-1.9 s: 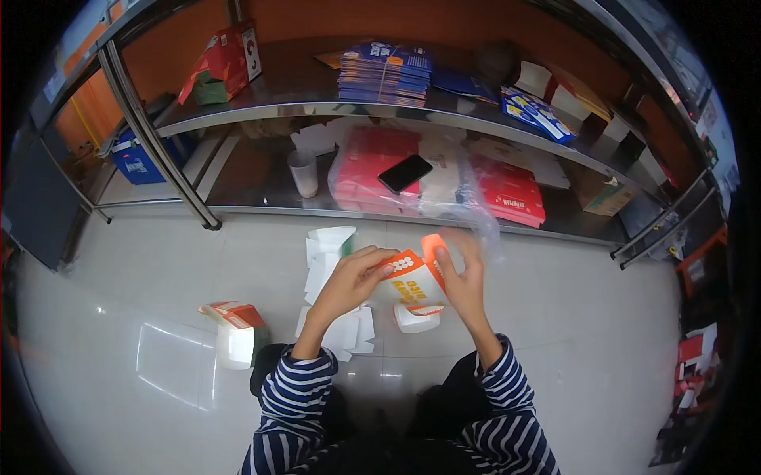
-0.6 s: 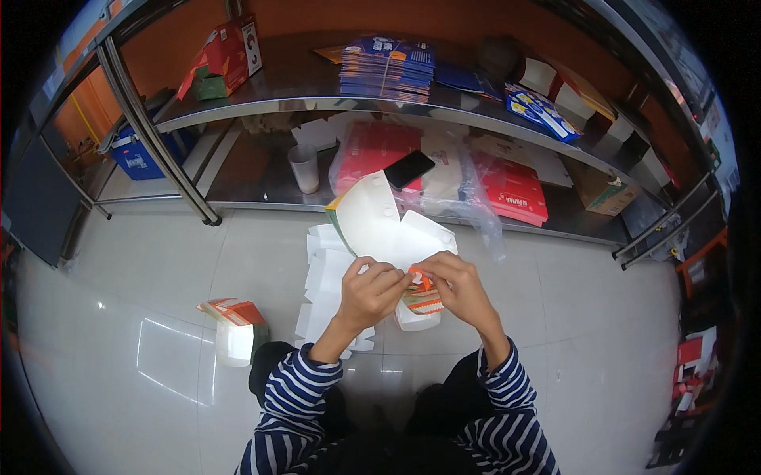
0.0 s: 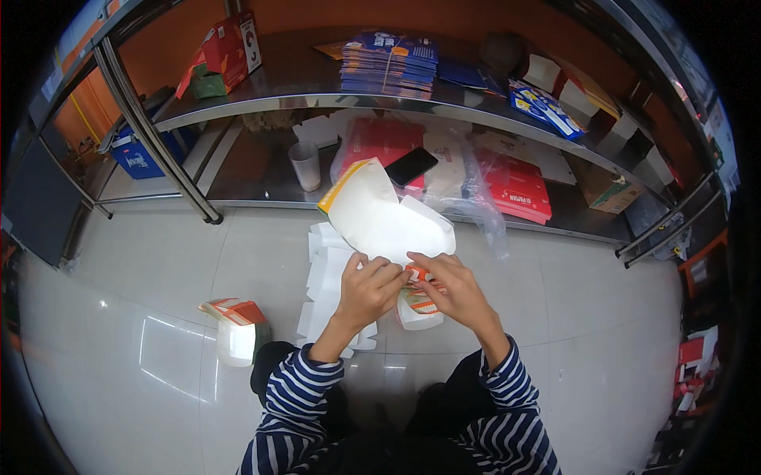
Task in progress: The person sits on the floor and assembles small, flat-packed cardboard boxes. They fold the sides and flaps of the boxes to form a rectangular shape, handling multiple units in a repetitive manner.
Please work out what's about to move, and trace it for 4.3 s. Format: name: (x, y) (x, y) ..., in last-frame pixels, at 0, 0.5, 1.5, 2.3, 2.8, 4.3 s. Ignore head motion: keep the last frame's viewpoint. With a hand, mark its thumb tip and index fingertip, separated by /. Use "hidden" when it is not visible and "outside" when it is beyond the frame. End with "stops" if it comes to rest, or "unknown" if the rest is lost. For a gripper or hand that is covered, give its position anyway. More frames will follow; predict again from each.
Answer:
white, orange and green cardboard food box: (390, 228) (393, 224) (392, 226) (386, 234) (391, 234) (409, 290)
left hand: (401, 281)/(407, 273) (398, 277)/(404, 269) (395, 262)/(393, 260) (397, 280)/(406, 278) (398, 284)/(409, 278) (387, 252)/(371, 216)
right hand: (420, 285)/(412, 254) (421, 286)/(408, 261) (591, 301)/(597, 314) (419, 269)/(415, 263) (422, 280)/(414, 275) (451, 250)/(448, 241)

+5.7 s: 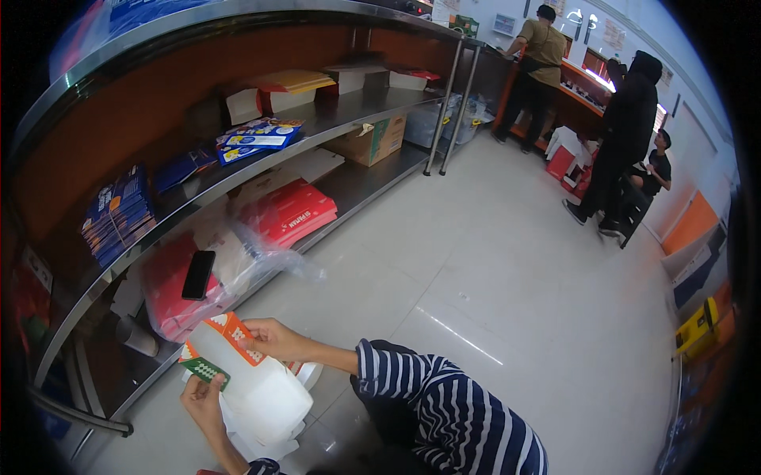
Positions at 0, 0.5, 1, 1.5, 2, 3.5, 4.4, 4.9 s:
white, orange and green cardboard food box: (247, 382) (318, 293) (353, 347) (314, 358) (302, 369) (297, 385) stops
white, orange and green cardboard food box: (223, 413) (223, 413) (223, 413) (223, 413) (223, 413) (199, 394) (253, 395) (246, 373)
left hand: (220, 377)/(213, 374) (276, 382)/(230, 348) (312, 350)/(291, 331) (284, 342)/(286, 331) (286, 343)/(282, 331) (176, 406)/(163, 391) (201, 379)/(195, 369) (238, 409)/(236, 392)
right hand: (239, 345)/(227, 337) (327, 268)/(324, 268) (349, 327)/(344, 324) (316, 351)/(308, 346) (308, 357)/(304, 349) (272, 371)/(256, 364) (234, 379)/(231, 371) (257, 396)/(249, 395)

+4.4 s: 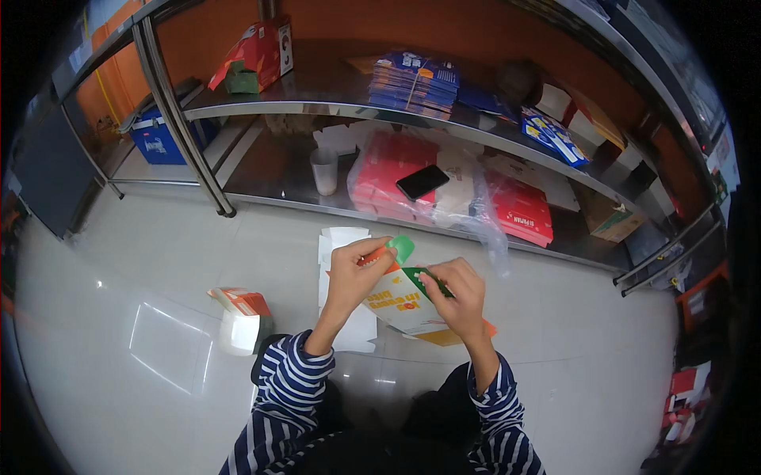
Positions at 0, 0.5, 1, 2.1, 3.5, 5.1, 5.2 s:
white, orange and green cardboard food box: (407, 302) (412, 280) (434, 267) (423, 273) (383, 263) (403, 269) (405, 267)
left hand: (391, 253)/(391, 241) (401, 301)/(415, 289) (411, 318)/(427, 305) (413, 282)/(416, 275) (399, 301)/(412, 295) (405, 300)/(411, 295) (404, 297)/(412, 291)
right hand: (422, 280)/(428, 274) (426, 309)/(427, 303) (432, 313)/(429, 309) (446, 284)/(443, 274) (416, 309)/(418, 302) (421, 298)/(426, 287) (421, 297)/(427, 286)

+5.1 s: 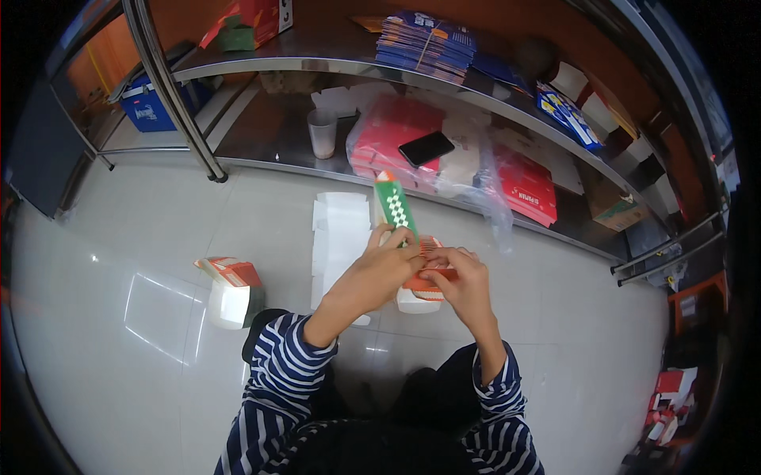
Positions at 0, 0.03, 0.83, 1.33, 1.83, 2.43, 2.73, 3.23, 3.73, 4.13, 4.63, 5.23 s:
white, orange and green cardboard food box: (411, 243) (413, 242) (421, 248) (417, 254) (424, 261) (423, 210) (429, 209) (414, 211) (432, 224) (432, 253) (438, 229) (443, 223)
left hand: (409, 275)/(415, 271) (408, 272)/(417, 266) (392, 254)/(390, 243) (421, 247)/(422, 236) (433, 259)/(438, 248) (431, 268)/(439, 254) (432, 265)/(437, 253) (421, 261)/(425, 250) (403, 220)/(398, 186) (423, 245)/(431, 227) (416, 262)/(431, 251) (415, 274)/(419, 264)
right hand: (425, 274)/(432, 262) (426, 274)/(433, 262) (470, 246)/(478, 229) (457, 246)/(458, 236) (462, 244)/(461, 240) (454, 262)/(452, 252) (448, 269)/(451, 260) (447, 265)/(460, 242) (462, 247)/(462, 239) (443, 263)/(452, 256) (441, 270)/(445, 262) (428, 269)/(447, 246)

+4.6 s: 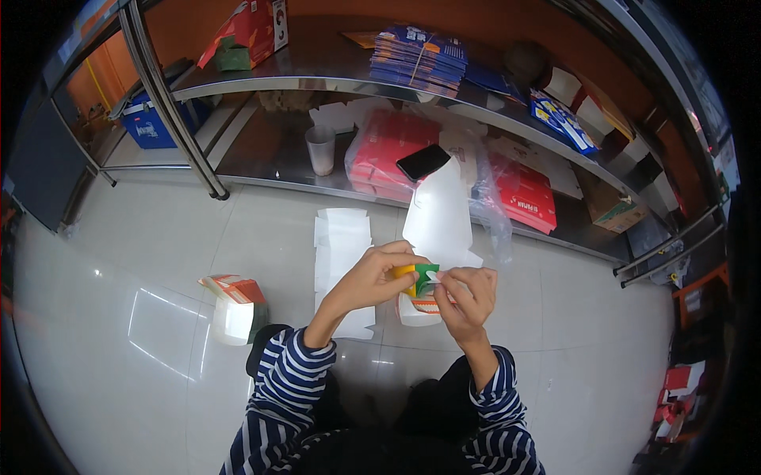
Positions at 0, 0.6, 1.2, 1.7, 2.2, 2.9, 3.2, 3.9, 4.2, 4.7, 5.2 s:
white, orange and green cardboard food box: (433, 243) (439, 238) (412, 259) (417, 276) (416, 287) (418, 276) (428, 274) (427, 269) (449, 281) (442, 274) (424, 283)
left hand: (413, 277)/(428, 266) (413, 289)/(416, 279) (379, 252)/(386, 247) (407, 288)/(401, 267) (392, 301)/(391, 282) (398, 284)/(404, 278) (410, 289)/(416, 284) (415, 293)/(420, 287) (430, 295)/(427, 287) (426, 289)/(433, 268) (416, 295)/(430, 267)
right hand: (438, 283)/(441, 275) (425, 283)/(443, 259) (448, 283)/(442, 268) (435, 287)/(442, 278) (417, 284)/(421, 282) (421, 286)/(426, 279) (437, 285)/(439, 283) (437, 294)/(435, 285) (439, 305)/(439, 277) (436, 291)/(435, 270) (431, 291)/(431, 275)

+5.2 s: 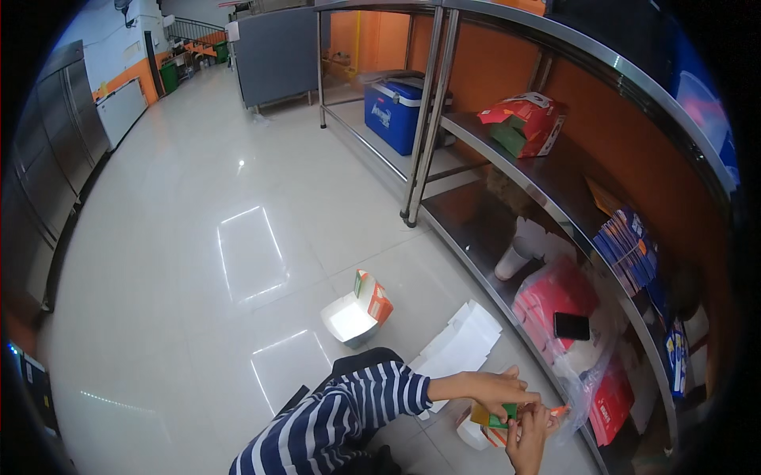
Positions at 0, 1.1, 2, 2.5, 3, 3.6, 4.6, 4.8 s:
white, orange and green cardboard food box: (511, 413) (511, 395) (528, 407) (522, 382) (535, 380) (542, 379) (517, 385) (516, 396)
left hand: (499, 417)/(525, 406) (484, 400)/(491, 394) (532, 396)/(535, 386) (523, 409)/(530, 402) (513, 417)/(521, 413) (512, 422)/(523, 415) (526, 419)/(535, 414) (527, 424)/(541, 413)
right hand: (512, 423)/(520, 411) (504, 417)/(546, 388) (557, 411)/(560, 403) (537, 415)/(537, 406) (534, 422)/(540, 414) (526, 429)/(536, 422) (540, 413)/(551, 399) (552, 416)/(548, 406)

